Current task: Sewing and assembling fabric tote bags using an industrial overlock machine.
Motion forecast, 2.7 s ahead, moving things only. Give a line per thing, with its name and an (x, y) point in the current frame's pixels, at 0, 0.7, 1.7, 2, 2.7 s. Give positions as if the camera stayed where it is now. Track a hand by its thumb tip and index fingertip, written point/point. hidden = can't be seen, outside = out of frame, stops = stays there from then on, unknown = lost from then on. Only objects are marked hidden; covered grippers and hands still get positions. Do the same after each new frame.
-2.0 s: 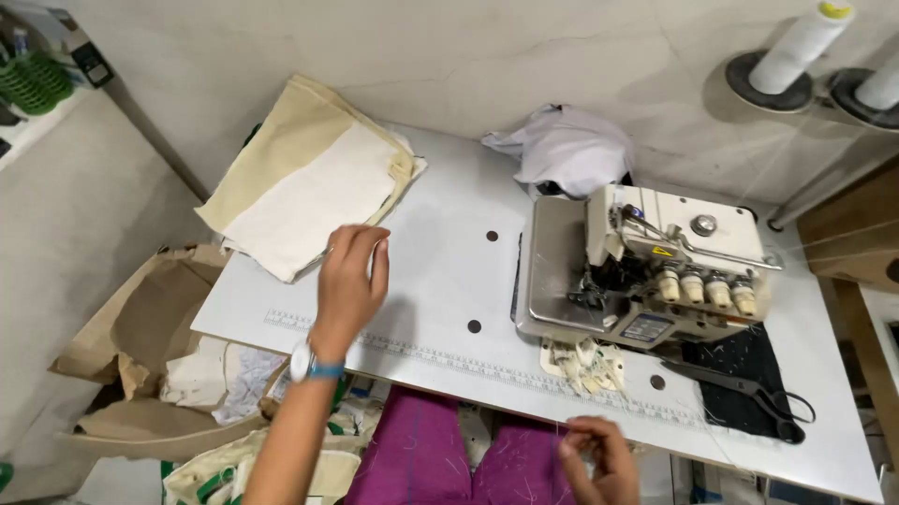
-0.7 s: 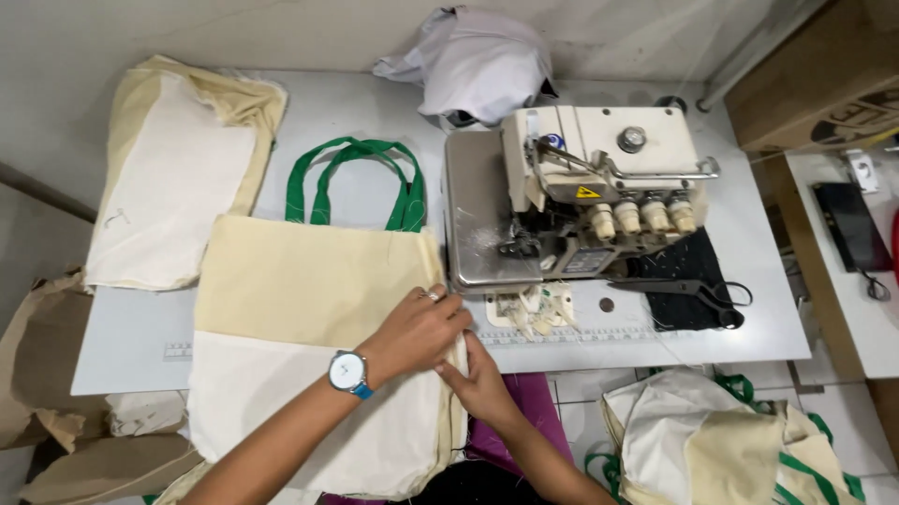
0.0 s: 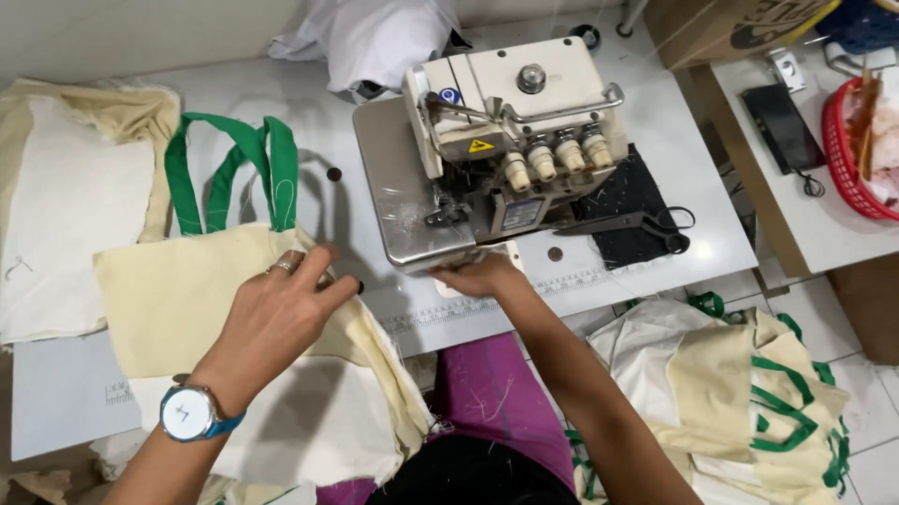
cream and white tote bag with green handles: (260, 358) (314, 359) (343, 328) (345, 329) (339, 321)
left hand: (324, 279)/(333, 291) (414, 253)/(402, 224) (450, 226)/(444, 213) (441, 234)/(439, 211) (470, 292)/(457, 264)
right hand: (432, 274)/(456, 276) (441, 321)/(442, 337) (474, 309)/(456, 296) (468, 315)/(453, 297) (473, 320)/(461, 322)

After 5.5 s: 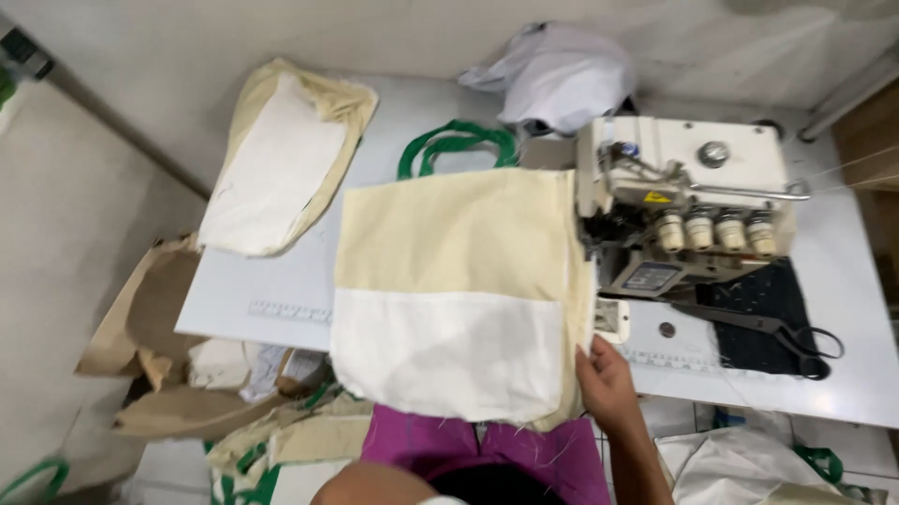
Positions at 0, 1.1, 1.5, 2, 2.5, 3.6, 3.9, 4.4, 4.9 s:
cream and white tote bag with green handles: (461, 292) (473, 281) (472, 253) (472, 221) (481, 219) (462, 178) (450, 176) (437, 240) (430, 244)
left hand: outside/(569, 431) (595, 310)/(594, 279) (581, 282)/(577, 252) (595, 265)/(565, 202) (561, 342)/(583, 331) (568, 260)/(574, 252) (557, 236)/(567, 231) (553, 265)/(549, 226) (554, 261)/(561, 246)
right hand: (575, 349)/(563, 337) (577, 362)/(568, 347) (579, 336)/(568, 327) (567, 318)/(557, 308) (579, 338)/(570, 330) (602, 301)/(601, 275) (617, 330)/(619, 309) (543, 336)/(534, 323) (511, 323)/(497, 315)

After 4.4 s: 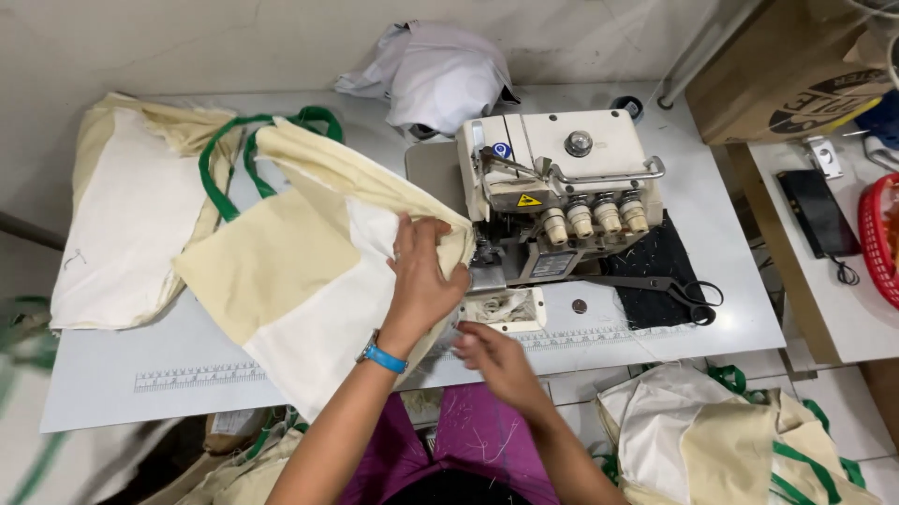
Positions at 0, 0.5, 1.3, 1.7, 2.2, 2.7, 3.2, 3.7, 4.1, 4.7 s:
cream and white tote bag with green handles: (337, 267) (335, 270) (332, 271) (329, 286) (359, 360) (368, 357) (372, 346) (377, 322) (376, 317) (381, 291)
left hand: (462, 269)/(451, 231) (460, 266)/(466, 248) (427, 225)/(436, 216) (463, 277)/(458, 255) (455, 271)/(467, 260) (461, 276)/(475, 247) (452, 247)/(468, 230) (460, 227)/(463, 215) (488, 327)/(472, 324) (479, 291)/(475, 286)
right hand: (469, 338)/(460, 325) (438, 330)/(423, 324) (431, 320)/(418, 326) (432, 342)/(414, 341) (484, 349)/(467, 339) (499, 331)/(481, 349) (505, 312)/(493, 334) (502, 296)/(488, 307) (494, 331)/(484, 327) (503, 301)/(494, 308)

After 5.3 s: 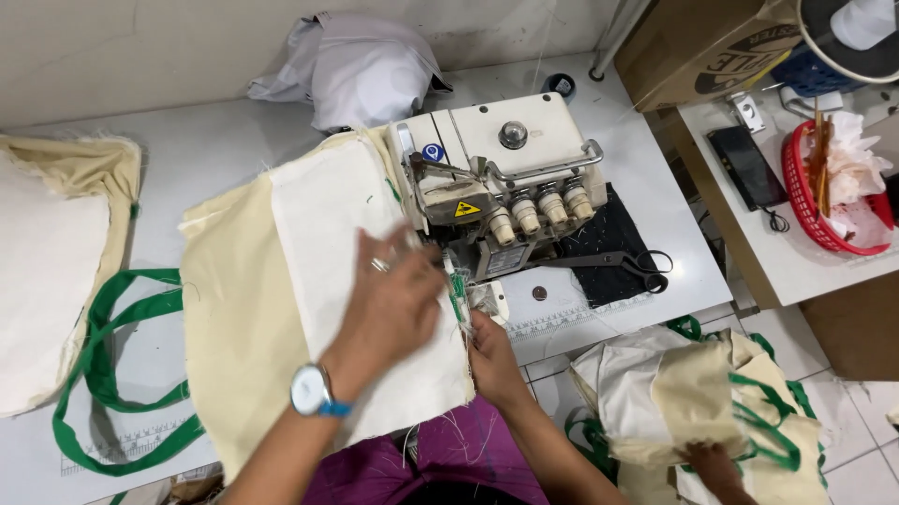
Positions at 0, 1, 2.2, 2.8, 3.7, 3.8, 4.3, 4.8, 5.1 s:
cream and white tote bag with green handles: (316, 302) (311, 276) (284, 237) (266, 239) (292, 307) (310, 304) (294, 354) (317, 351) (317, 346)
stack of cream and white tote bags: (49, 267) (49, 267) (49, 267) (49, 267) (51, 276) (65, 243) (107, 219) stops
left hand: (434, 301)/(441, 293) (440, 352)/(458, 329) (422, 286)/(432, 275) (393, 241)/(402, 231) (153, 263)/(137, 229) (195, 248)/(193, 215) (438, 349)/(431, 310) (405, 309)/(400, 267) (420, 308)/(419, 256)
right hand: (447, 320)/(436, 318) (454, 317)/(448, 323) (462, 314)/(451, 321) (454, 337)/(443, 339) (365, 349)/(377, 340) (376, 357)/(396, 336) (378, 385)/(388, 371) (415, 371)/(407, 384) (425, 385)/(410, 388)

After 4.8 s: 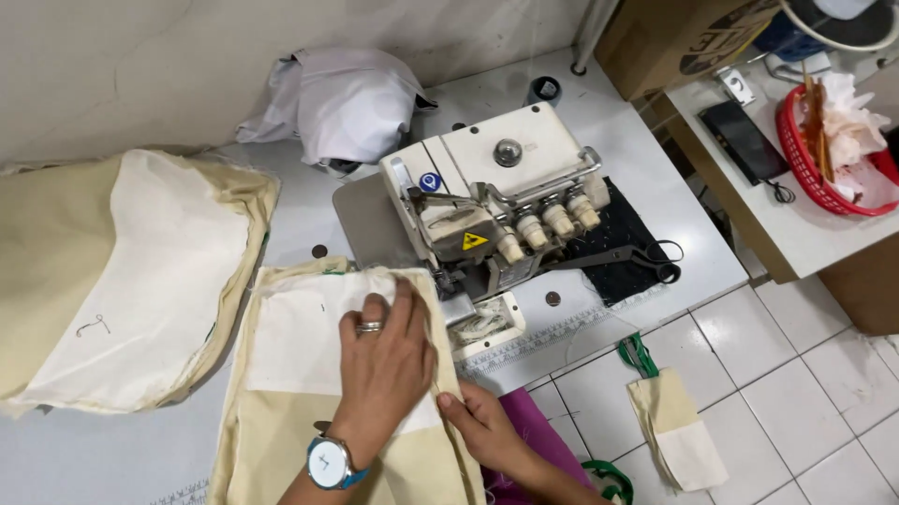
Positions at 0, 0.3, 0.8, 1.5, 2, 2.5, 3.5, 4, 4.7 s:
cream and white tote bag with green handles: (344, 393) (342, 386) (366, 388) (389, 403) (383, 379) (374, 374) (374, 300) (357, 288) (335, 250)
left hand: (425, 339)/(415, 298) (440, 336)/(433, 284) (451, 300)/(443, 296) (436, 332)/(433, 312) (420, 285)/(415, 261) (439, 343)/(445, 326) (412, 304)/(421, 270) (466, 347)/(458, 341) (439, 301)/(427, 280)
right hand: (443, 399)/(436, 413) (455, 412)/(440, 416) (476, 381)/(466, 394) (476, 375)/(457, 364) (460, 333)/(450, 341) (477, 395)/(464, 379) (465, 336)/(458, 340) (460, 346)/(452, 359) (419, 398)/(405, 376)

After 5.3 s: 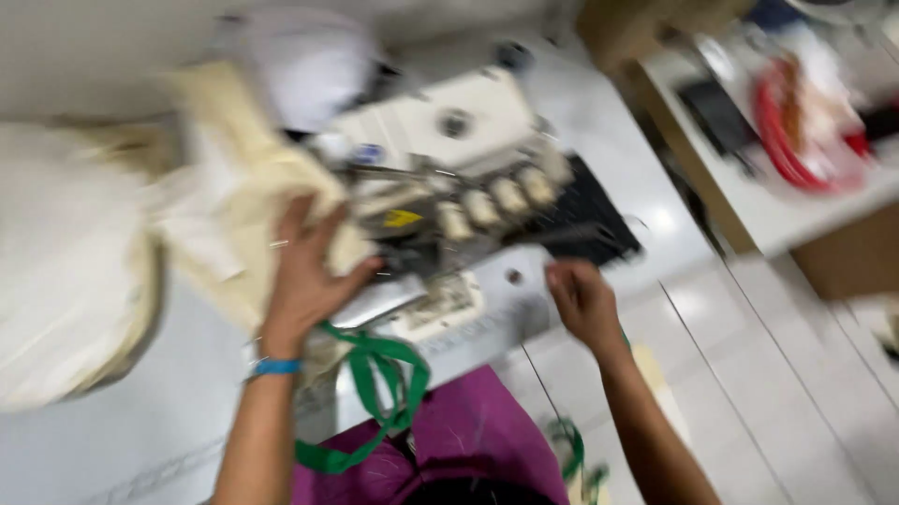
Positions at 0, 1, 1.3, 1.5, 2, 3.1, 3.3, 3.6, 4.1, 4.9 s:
cream and white tote bag with green handles: (260, 203) (248, 285) (250, 276) (243, 280) (247, 330) (284, 389) (249, 437) outside (194, 408) (190, 462)
large black scissors: (593, 233) (600, 305) (475, 394) (414, 362) (638, 248) (580, 240) stops
left hand: (383, 268)/(345, 210) (344, 286)/(343, 276) (359, 283)/(354, 285) (354, 291)/(352, 289) (243, 386)/(254, 366) (300, 454)/(270, 434) (205, 494)/(175, 462) outside outside (297, 334)/(307, 332)
right hand: (544, 277)/(555, 285) (626, 345)/(655, 336) (536, 410)/(497, 410) (467, 386)/(452, 417) (596, 278)/(596, 301) (400, 443)/(389, 427) (286, 483)/(261, 442) (146, 362)/(134, 338) (343, 344)/(296, 345) (379, 427)/(370, 415)

